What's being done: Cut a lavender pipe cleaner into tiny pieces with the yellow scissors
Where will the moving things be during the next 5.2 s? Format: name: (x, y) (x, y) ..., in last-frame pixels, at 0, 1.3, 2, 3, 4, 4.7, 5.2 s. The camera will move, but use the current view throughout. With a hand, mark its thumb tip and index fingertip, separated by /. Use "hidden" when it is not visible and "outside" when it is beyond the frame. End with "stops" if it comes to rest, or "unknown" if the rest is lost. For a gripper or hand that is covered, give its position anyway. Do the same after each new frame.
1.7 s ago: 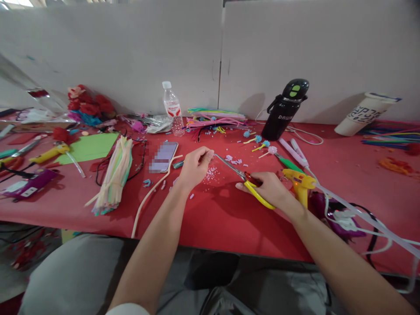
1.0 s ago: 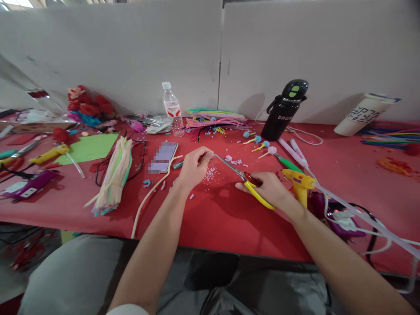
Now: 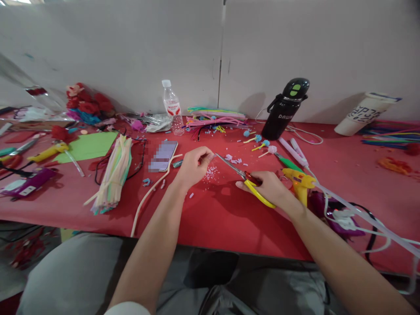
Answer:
yellow-handled scissors: (247, 180) (247, 180) (246, 181) (253, 172) (255, 168) (250, 174) (248, 179)
small lavender pipe cleaner piece: hidden hidden hidden hidden (227, 156) (215, 157) (213, 153)
left hand: (213, 156)/(211, 162) (211, 157)/(211, 163) (212, 157)/(211, 162) (197, 165)/(188, 173) (227, 159)/(225, 159) (214, 155)/(212, 160) (211, 151)/(212, 158)
right hand: (240, 186)/(259, 188) (240, 187)/(259, 189) (239, 188)/(258, 189) (243, 178)/(265, 182) (247, 172)/(267, 178) (242, 179)/(262, 183) (241, 183)/(260, 185)

